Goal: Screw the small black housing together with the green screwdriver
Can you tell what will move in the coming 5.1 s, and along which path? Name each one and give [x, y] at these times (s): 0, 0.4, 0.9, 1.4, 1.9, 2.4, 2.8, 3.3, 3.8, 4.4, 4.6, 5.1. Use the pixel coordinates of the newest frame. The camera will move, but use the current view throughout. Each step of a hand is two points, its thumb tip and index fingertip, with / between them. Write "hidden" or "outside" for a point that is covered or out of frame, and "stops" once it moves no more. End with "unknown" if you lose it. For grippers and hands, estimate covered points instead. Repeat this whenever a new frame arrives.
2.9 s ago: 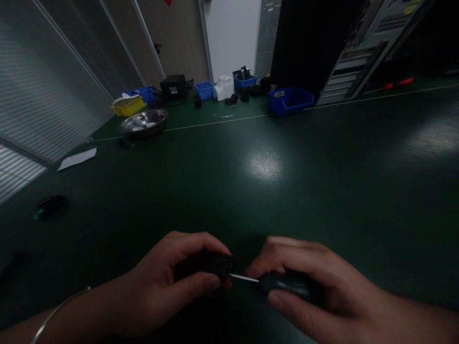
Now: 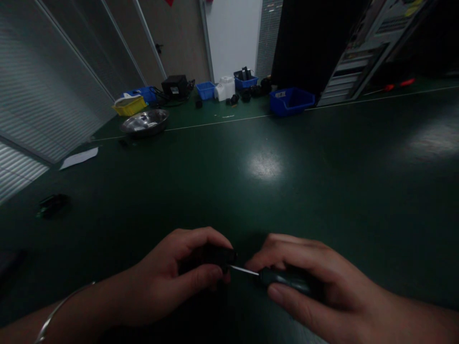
small black housing: [218, 256] [218, 256] [218, 256] [217, 262] [217, 260] [216, 256] [216, 255] [216, 255] [216, 256] [217, 256] [213, 254] [215, 242]
left hand: [225, 271]/[234, 259] [226, 272]/[235, 261] [225, 273]/[235, 261] [223, 282]/[236, 271] [223, 275]/[236, 263] [220, 270]/[234, 255] [219, 269]/[234, 254] [222, 269]/[235, 256] [221, 271]/[235, 257] [223, 270]/[227, 259] [222, 268]/[222, 259] [222, 259]/[227, 244]
right hand: [271, 289]/[246, 276] [270, 290]/[245, 277] [274, 288]/[247, 277] [269, 287]/[253, 288] [271, 287]/[251, 283] [270, 288]/[250, 284] [272, 292]/[253, 286] [271, 288]/[251, 281] [270, 289]/[251, 282] [271, 286]/[253, 283] [268, 287]/[249, 279] [255, 286]/[241, 272]

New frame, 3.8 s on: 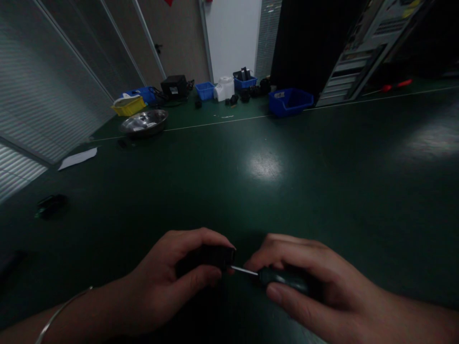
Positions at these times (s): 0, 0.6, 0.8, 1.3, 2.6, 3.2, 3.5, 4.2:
small black housing: [216, 256] [216, 256] [213, 254] [214, 242] [216, 247] [222, 249] [223, 245] [219, 250]
left hand: [220, 271]/[234, 257] [223, 270]/[227, 259] [222, 268]/[221, 259] [222, 259]/[226, 245] [220, 263]/[234, 246] [217, 267]/[231, 263] [221, 257]/[231, 261] [212, 258]/[229, 258]
right hand: [269, 289]/[250, 282] [270, 286]/[253, 283] [267, 286]/[249, 279] [254, 286]/[241, 272] [266, 284]/[249, 282] [270, 288]/[254, 286] [270, 292]/[253, 289] [270, 288]/[252, 284]

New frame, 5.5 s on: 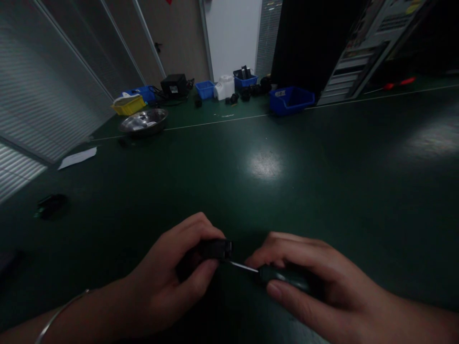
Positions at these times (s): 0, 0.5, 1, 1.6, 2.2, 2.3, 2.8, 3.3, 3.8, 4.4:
small black housing: [214, 249] [215, 249] [216, 255] [217, 262] stops
left hand: [210, 260]/[229, 254] [213, 261]/[233, 250] [219, 267]/[236, 254] [226, 281]/[233, 271] [224, 276]/[237, 264] [224, 277]/[237, 263] [229, 281]/[234, 270] [227, 288]/[235, 271] [227, 286]/[236, 267] [225, 283]/[236, 264]
right hand: [271, 286]/[252, 281] [273, 287]/[253, 283] [273, 283]/[253, 281] [271, 293]/[253, 291] [272, 295]/[257, 294] [271, 291]/[254, 287] [270, 296]/[253, 292] [270, 292]/[251, 287] [271, 292]/[254, 287] [261, 291]/[246, 282]

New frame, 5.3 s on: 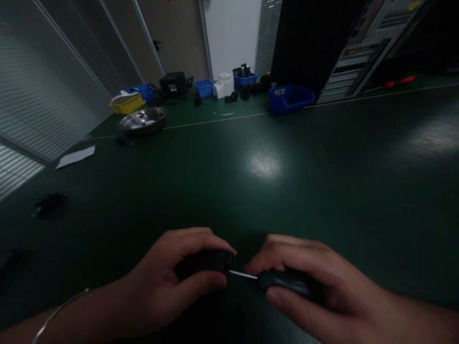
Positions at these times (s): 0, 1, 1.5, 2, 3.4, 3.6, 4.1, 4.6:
green-handled screwdriver: [275, 280] [278, 287] [274, 281] [277, 289] [275, 281] [275, 280] [276, 277] [277, 285]
small black housing: [214, 260] [215, 272] [214, 260] [218, 276] [214, 245] [221, 243] [219, 257] [218, 270]
left hand: [224, 279]/[236, 261] [229, 303]/[242, 281] [225, 276]/[237, 260] [231, 303]/[242, 281] [223, 263]/[235, 244] [221, 261]/[242, 247] [215, 270]/[243, 251] [225, 289]/[240, 283]
right hand: [248, 297]/[235, 281] [270, 305]/[252, 303] [270, 291]/[250, 285] [274, 306]/[253, 304] [269, 293]/[254, 291] [268, 288]/[251, 283] [274, 293]/[248, 277] [268, 296]/[251, 293]

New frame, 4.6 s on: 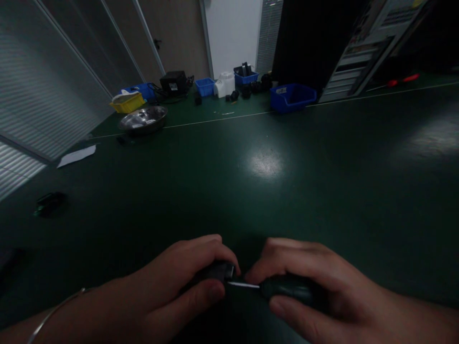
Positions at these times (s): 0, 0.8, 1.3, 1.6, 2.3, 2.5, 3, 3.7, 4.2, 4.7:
small black housing: [218, 272] [219, 263] [218, 272] [218, 274] [216, 263] [217, 264] [218, 264] [218, 265] [219, 268] [215, 257]
left hand: [226, 291]/[240, 285] [219, 277]/[244, 260] [221, 276]/[242, 269] [221, 277]/[240, 273] [221, 278]/[237, 256] [224, 282]/[235, 263] [223, 279]/[234, 265] [221, 281]/[234, 268] [225, 283]/[235, 274] [219, 272]/[228, 247]
right hand: [269, 298]/[252, 296] [270, 299]/[245, 281] [270, 295]/[243, 279] [272, 295]/[246, 279] [270, 296]/[245, 282] [268, 295]/[244, 285] [273, 299]/[251, 289] [270, 294]/[246, 284] [271, 298]/[253, 293] [268, 293]/[248, 287]

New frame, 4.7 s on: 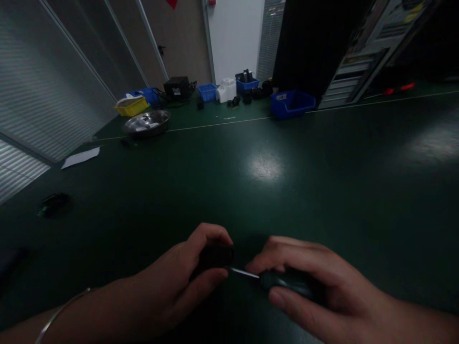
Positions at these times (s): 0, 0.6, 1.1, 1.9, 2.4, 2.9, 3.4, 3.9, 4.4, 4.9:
green-handled screwdriver: [277, 280] [277, 284] [281, 295] [278, 283] [276, 279] [275, 279] [276, 279] [282, 324] [215, 331] [233, 287]
small black housing: [217, 257] [217, 260] [221, 276] [222, 262] [219, 257] [222, 260] [224, 264] [220, 233] [201, 239] [207, 232]
left hand: [221, 272]/[230, 247] [216, 277]/[233, 258] [225, 297]/[235, 278] [222, 261]/[243, 264] [226, 271]/[232, 256] [222, 260]/[243, 259] [216, 270]/[249, 253] [221, 237]/[228, 225] [204, 242]/[209, 231] [208, 238]/[214, 228]
right hand: [269, 292]/[250, 285] [270, 297]/[249, 284] [275, 316]/[253, 306] [270, 291]/[250, 280] [271, 289]/[252, 281] [270, 293]/[246, 274] [271, 287]/[245, 269] [283, 334]/[241, 311] outside/[194, 324] [244, 289]/[220, 279]

